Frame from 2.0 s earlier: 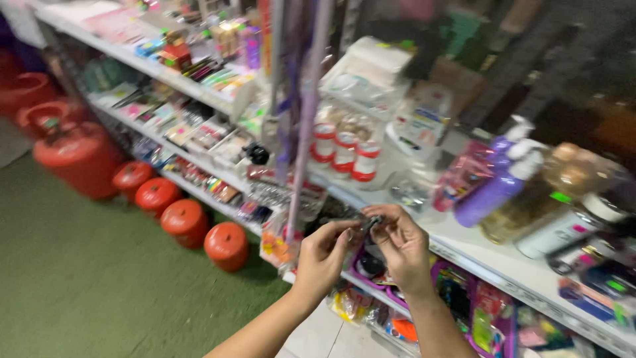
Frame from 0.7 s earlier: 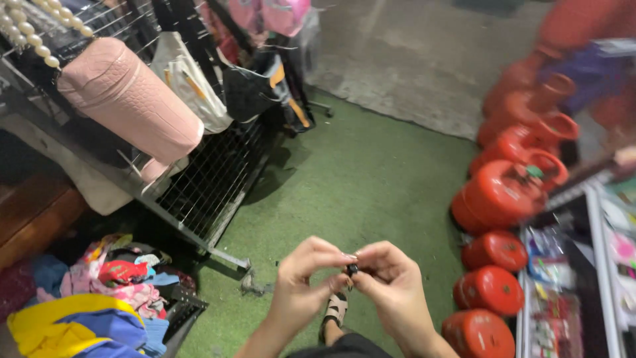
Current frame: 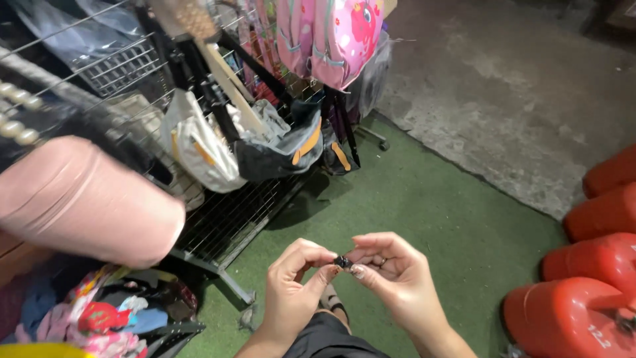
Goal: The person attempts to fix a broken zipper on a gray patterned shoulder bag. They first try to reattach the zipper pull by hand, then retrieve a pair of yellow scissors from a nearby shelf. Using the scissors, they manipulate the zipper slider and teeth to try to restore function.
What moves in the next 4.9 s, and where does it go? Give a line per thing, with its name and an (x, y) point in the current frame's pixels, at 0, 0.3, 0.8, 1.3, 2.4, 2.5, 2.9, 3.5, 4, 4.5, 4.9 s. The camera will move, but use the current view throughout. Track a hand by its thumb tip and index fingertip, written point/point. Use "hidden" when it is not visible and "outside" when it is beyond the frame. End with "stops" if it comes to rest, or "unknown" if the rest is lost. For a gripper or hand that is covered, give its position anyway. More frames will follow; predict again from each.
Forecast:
small dark metal zipper pull: (343, 262) (337, 196) (335, 124) (342, 90) (326, 98) (323, 103) (322, 107) (326, 101) (330, 107) (324, 104) (325, 102)
left hand: (339, 269)/(333, 261) (332, 197)/(327, 186) (336, 124)/(329, 113) (343, 86)/(336, 72) (328, 98)/(320, 88) (323, 105)/(317, 97) (322, 109)/(320, 102) (327, 102)/(324, 97) (332, 109)/(325, 104) (322, 104)/(319, 103) (321, 105)/(318, 102)
right hand: (357, 270)/(356, 242) (345, 202)/(340, 186) (340, 130)/(336, 127) (345, 99)/(342, 95) (332, 97)/(328, 98) (331, 103)/(326, 102) (330, 106)/(324, 106) (333, 98)/(327, 97) (334, 101)/(331, 103) stops

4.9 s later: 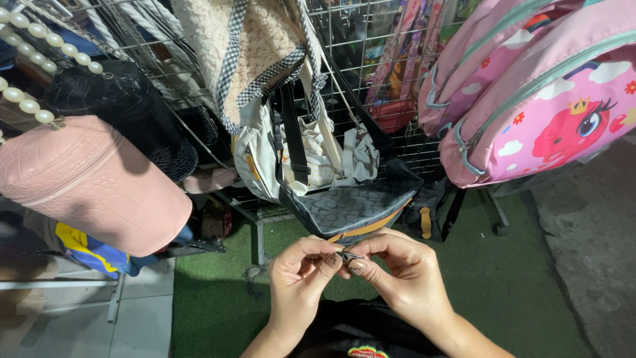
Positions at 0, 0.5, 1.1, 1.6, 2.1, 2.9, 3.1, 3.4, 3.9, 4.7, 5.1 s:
small dark metal zipper pull: (348, 257) (352, 256) (350, 258) (348, 257) (362, 259) (381, 250) (380, 258) (374, 275) (378, 261) (380, 261) (386, 262)
gray patterned shoulder bag: (355, 207) (355, 207) (355, 207) (355, 207) (344, 215) (336, 237) (332, 253) (325, 253) (328, 258) (344, 262) (349, 268)
left hand: (338, 259)/(339, 251) (341, 262)/(347, 251) (344, 264)/(344, 248) (343, 263)/(344, 247) (318, 251)/(285, 221) (319, 250)/(320, 252) (310, 260)/(314, 262) (301, 265)/(308, 261) (308, 274)/(316, 273) (327, 281)/(325, 271) (334, 284)/(315, 254)
right hand: (354, 265)/(352, 256) (361, 257)/(358, 249) (362, 265)/(357, 252) (355, 260)/(353, 249) (366, 262)/(364, 255) (389, 255)/(387, 245) (387, 260)/(385, 252) (377, 280)/(378, 271) (382, 264)/(382, 257) (388, 265)/(386, 255) (390, 267)/(390, 257)

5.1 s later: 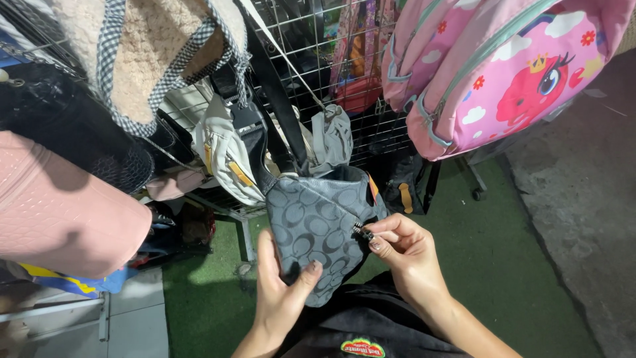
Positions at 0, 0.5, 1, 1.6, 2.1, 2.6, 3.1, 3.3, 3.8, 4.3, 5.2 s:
small dark metal zipper pull: (367, 236) (361, 243) (354, 244) (354, 252) (365, 247) (371, 255) (370, 252) (367, 252) (367, 253) (386, 246) (371, 257)
gray patterned shoulder bag: (318, 232) (316, 240) (309, 244) (332, 247) (345, 232) (351, 234) (348, 239) (345, 239) (354, 232) (344, 238) (351, 229)
left hand: (315, 258)/(296, 232) (290, 229)/(308, 224) (280, 229)/(300, 224) (354, 236)/(347, 193) (351, 212)/(333, 216) (356, 220)/(337, 220) (354, 213)/(336, 215) (349, 211)/(335, 211) (357, 234)/(335, 229) (344, 221)/(329, 218) (339, 223)/(324, 220)
right hand: (371, 241)/(371, 231) (370, 249)/(371, 242) (366, 249)/(366, 238) (368, 258)/(370, 252) (375, 254)/(373, 247) (377, 262)/(380, 254) (377, 257)/(375, 243) (375, 259)/(372, 243) (376, 258)/(373, 245) (390, 250)/(387, 234) (376, 263)/(373, 251)

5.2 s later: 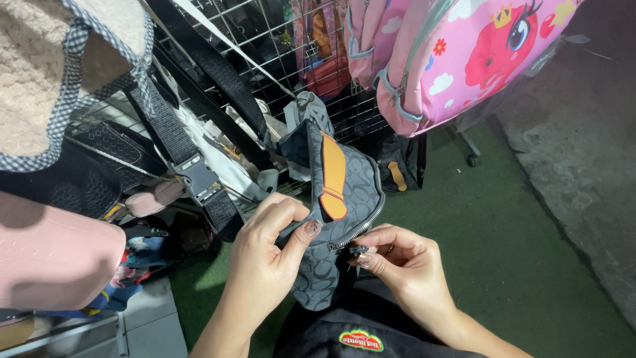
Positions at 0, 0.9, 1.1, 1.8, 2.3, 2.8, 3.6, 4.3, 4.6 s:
small dark metal zipper pull: (359, 251) (359, 249) (361, 250) (352, 246) (362, 252) (360, 252) (356, 261) (353, 271) (353, 264)
gray patterned shoulder bag: (332, 227) (329, 229) (329, 232) (322, 241) (327, 240) (324, 220) (328, 213) stops
left hand: (319, 222)/(304, 220) (319, 225)/(303, 218) (321, 226)/(307, 219) (324, 223)/(312, 223) (329, 235)/(323, 217) (338, 250)/(339, 238) (346, 268)/(345, 256) (339, 266)/(339, 266) (338, 265)/(339, 258)
right hand: (364, 257)/(361, 245) (365, 259)/(358, 241) (364, 256)/(361, 239) (355, 247)/(364, 236) (369, 253)/(370, 241) (368, 248)/(362, 246) (360, 265)/(366, 256) (362, 276)/(372, 272) (361, 269)/(369, 262)

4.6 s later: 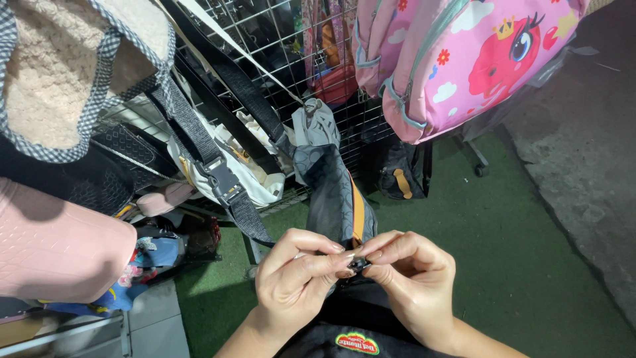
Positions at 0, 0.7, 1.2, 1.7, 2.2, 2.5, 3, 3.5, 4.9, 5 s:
small dark metal zipper pull: (359, 264) (357, 258) (362, 260) (360, 261) (360, 259) (362, 254) (362, 254) (360, 246) (353, 242) (354, 244)
left hand: (344, 263)/(345, 257) (349, 259)/(346, 252) (350, 263)/(350, 249) (352, 263)/(343, 258) (365, 267)/(351, 252) (363, 262)/(352, 249) (353, 250)/(354, 230) (350, 246)/(353, 235) (347, 251)/(350, 225) (350, 252)/(355, 229)
right hand: (367, 268)/(375, 262) (364, 264)/(374, 261) (365, 267)/(378, 266) (366, 264)/(380, 267) (369, 260)/(377, 259) (370, 257)/(375, 256) (369, 269)/(374, 264) (367, 249)/(380, 244) (376, 238)/(379, 239) (376, 237)/(379, 240)

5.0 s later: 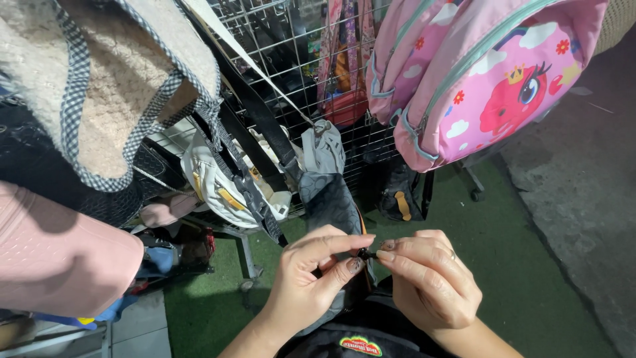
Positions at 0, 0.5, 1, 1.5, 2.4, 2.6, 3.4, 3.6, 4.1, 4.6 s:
small dark metal zipper pull: (366, 255) (364, 253) (364, 258) (379, 246) (366, 205) (376, 210) (420, 198) (385, 260) (378, 270) (374, 273)
gray patterned shoulder bag: (332, 216) (332, 216) (332, 216) (332, 216) (318, 260) (319, 263) (334, 258) (337, 260) (340, 259) (337, 253)
left hand: (361, 262)/(366, 239) (357, 260)/(363, 242) (362, 264)/(368, 242) (334, 222)/(333, 194) (241, 191)/(261, 182) (237, 192)/(263, 188) (334, 240)/(336, 189) (337, 241)/(334, 187) (347, 248)/(341, 190) (347, 255)/(343, 196)
right hand: (388, 248)/(391, 252) (374, 261)/(388, 257) (370, 263)/(378, 255) (389, 250)/(397, 249) (367, 205)/(381, 205) (380, 211)/(397, 211) (424, 201)/(441, 210) (399, 256)/(406, 254) (384, 264)/(389, 258) (383, 278)/(394, 273)

